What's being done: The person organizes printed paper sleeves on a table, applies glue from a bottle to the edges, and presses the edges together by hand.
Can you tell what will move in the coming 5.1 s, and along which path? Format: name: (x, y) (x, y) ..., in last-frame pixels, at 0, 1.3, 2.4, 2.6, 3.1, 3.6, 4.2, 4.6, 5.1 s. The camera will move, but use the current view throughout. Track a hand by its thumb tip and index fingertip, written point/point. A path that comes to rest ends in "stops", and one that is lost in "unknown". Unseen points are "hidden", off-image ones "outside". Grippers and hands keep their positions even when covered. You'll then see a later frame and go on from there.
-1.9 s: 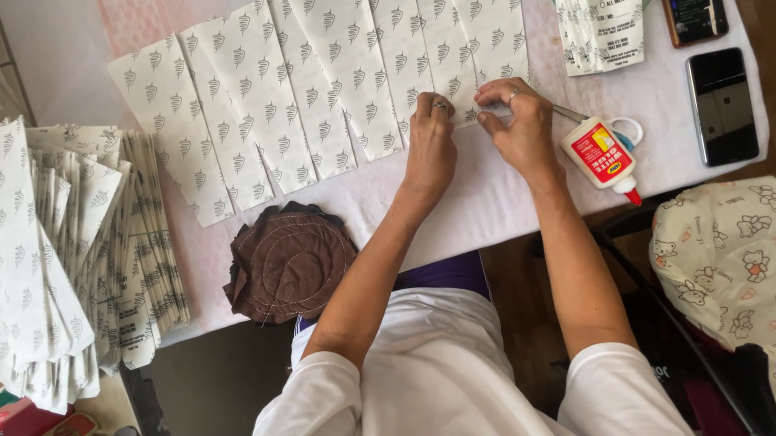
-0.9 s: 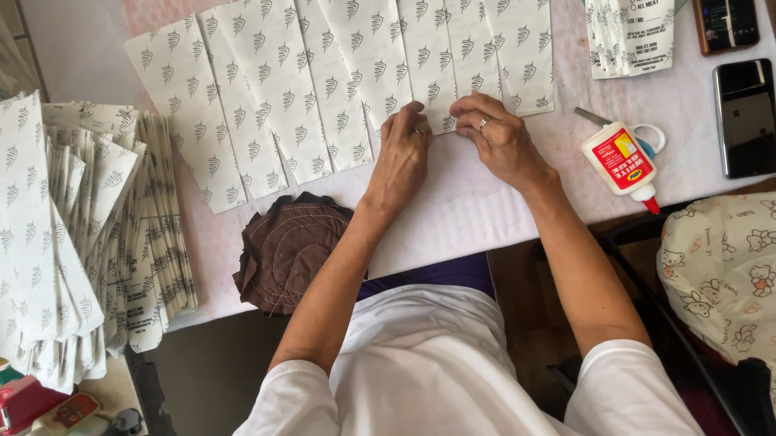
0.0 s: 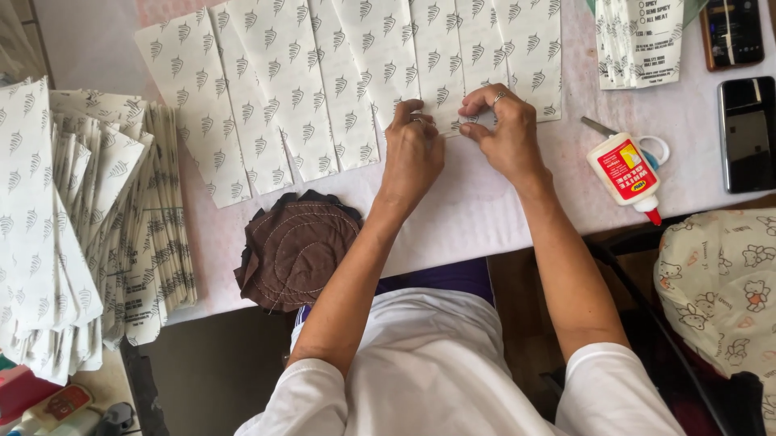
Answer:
left hand: (433, 136)/(435, 134) (434, 141)/(429, 119) (397, 153)/(402, 139) (394, 153)/(396, 142) (398, 149)/(393, 154) (397, 143)/(394, 149) (393, 145)/(389, 136) (397, 143)/(393, 135) (350, 172)/(349, 162)
right hand: (460, 127)/(470, 119) (454, 129)/(468, 112) (447, 131)/(445, 119) (419, 148)/(417, 137) (420, 144)/(421, 142) (419, 136)/(425, 142) (421, 134)/(427, 130) (425, 134)/(425, 132) (375, 159)/(369, 152)

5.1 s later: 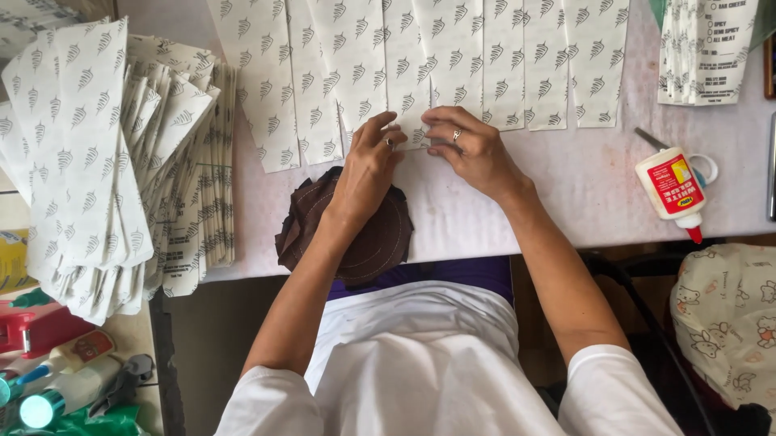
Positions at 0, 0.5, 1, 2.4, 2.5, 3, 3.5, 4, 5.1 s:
left hand: (398, 154)/(400, 143) (403, 152)/(402, 146) (403, 144)/(401, 145) (365, 144)/(372, 142) (353, 155)/(354, 145) (357, 155)/(353, 155) (352, 147)/(350, 143) (367, 139)/(349, 134) (309, 163)/(305, 162)
right hand: (429, 143)/(426, 134) (429, 142)/(428, 139) (429, 140)/(431, 140) (419, 133)/(415, 124) (395, 146)/(389, 134) (382, 148)/(385, 148) (383, 144)/(390, 143) (382, 144)/(386, 135) (339, 158)/(333, 150)

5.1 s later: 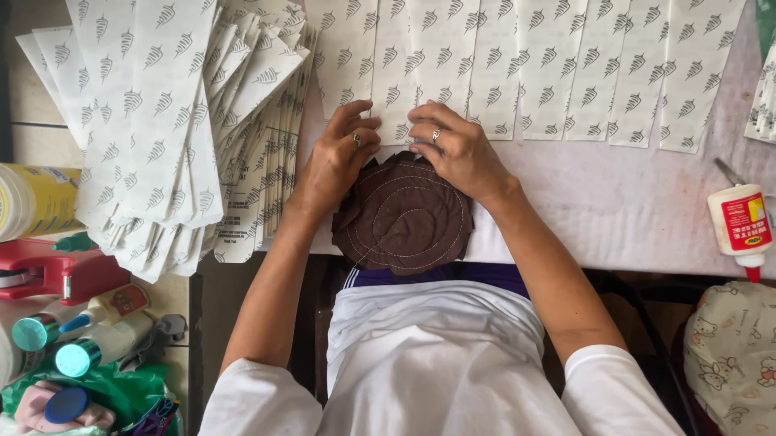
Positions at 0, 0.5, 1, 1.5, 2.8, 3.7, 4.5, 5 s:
left hand: (380, 144)/(377, 143) (384, 147)/(377, 140) (382, 140)/(375, 143) (379, 134)/(378, 139) (376, 129)/(366, 118) (338, 143)/(333, 139) (328, 132)/(327, 140) (331, 127)/(328, 125)
right hand: (411, 144)/(408, 135) (408, 141)/(408, 138) (408, 139)/(411, 139) (406, 131)/(415, 136) (410, 133)/(415, 128) (362, 146)/(361, 140) (362, 132)/(368, 138) (361, 134)/(367, 140)

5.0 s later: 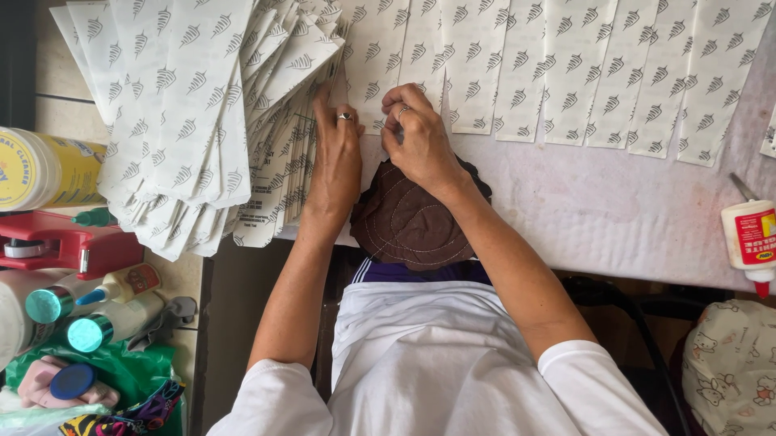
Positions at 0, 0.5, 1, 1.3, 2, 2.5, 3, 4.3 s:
batch of folded printed paper sleeves: (540, 70) (540, 70) (540, 70) (540, 70) (540, 70) (540, 70) (550, 48) (550, 39)
left hand: (357, 120)/(355, 117) (351, 125)/(351, 121) (352, 126)/(347, 112) (357, 139)/(358, 112) (429, 230)/(419, 208) (421, 231)/(409, 227) (422, 56)/(383, 3) (552, 47)/(505, 24)
right hand: (385, 128)/(391, 134) (386, 131)/(395, 126) (370, 128)/(386, 120) (407, 144)/(401, 125) (466, 229)/(473, 202) (515, 228)/(522, 231) (701, 74)/(767, 55) (539, 83)/(568, 55)

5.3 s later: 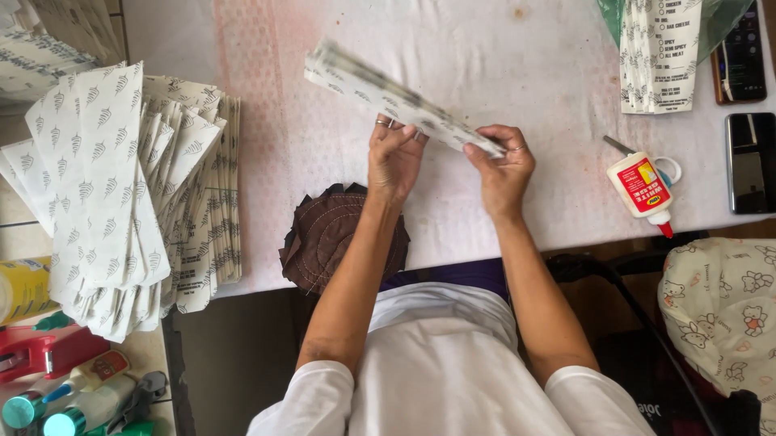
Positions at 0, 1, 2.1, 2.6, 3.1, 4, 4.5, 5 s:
batch of folded printed paper sleeves: (406, 103) (438, 151) (442, 153) (440, 152) (441, 152) (452, 159) (589, 301) (603, 339)
left hand: (411, 131)/(398, 106) (385, 161)/(369, 114) (387, 161)/(370, 121) (387, 160)/(371, 121) (387, 160)/(372, 121) (393, 170)/(378, 136) (603, 309)/(571, 301) (556, 319)/(566, 318)
right hand: (462, 144)/(481, 132) (537, 157)/(537, 154) (544, 155)/(545, 152) (539, 158)/(545, 150) (534, 160)/(538, 154) (535, 164)/(551, 152) (582, 312)/(601, 293) (593, 327)/(626, 298)

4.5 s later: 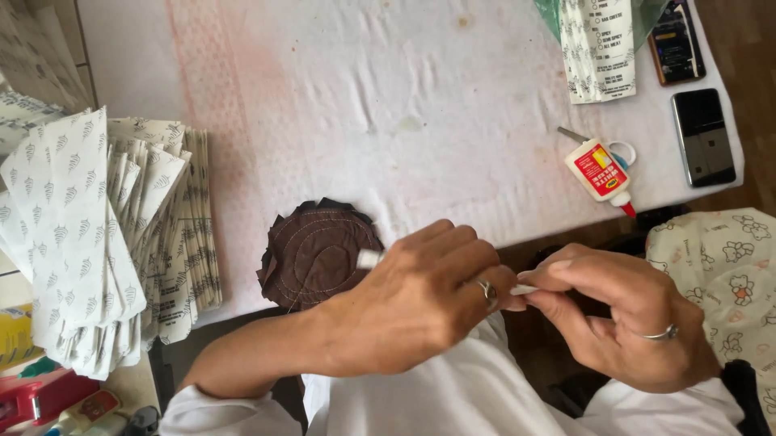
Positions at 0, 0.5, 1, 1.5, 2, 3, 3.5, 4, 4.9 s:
batch of folded printed paper sleeves: (485, 285) (503, 321) (493, 291) (512, 304) (483, 180) (593, 24) (587, 35) (581, 50) (581, 50)
bunch of printed paper sleeves with open flaps: hidden hidden hidden hidden hidden (49, 227) (68, 220) (190, 138) (316, 116)
left hand: (521, 293)/(496, 288) (485, 307)/(497, 305) (506, 304)/(499, 254) (484, 290)/(475, 286) (365, 198)/(361, 169) (127, 245)/(32, 251) (134, 259)/(78, 241) (225, 221)/(209, 170) (405, 168)/(401, 148)
right hand: (520, 299)/(532, 278) (535, 312)/(557, 280) (519, 274)/(516, 263) (526, 314)/(534, 243) (584, 161)/(595, 161) (612, 78)/(604, 58) unknown

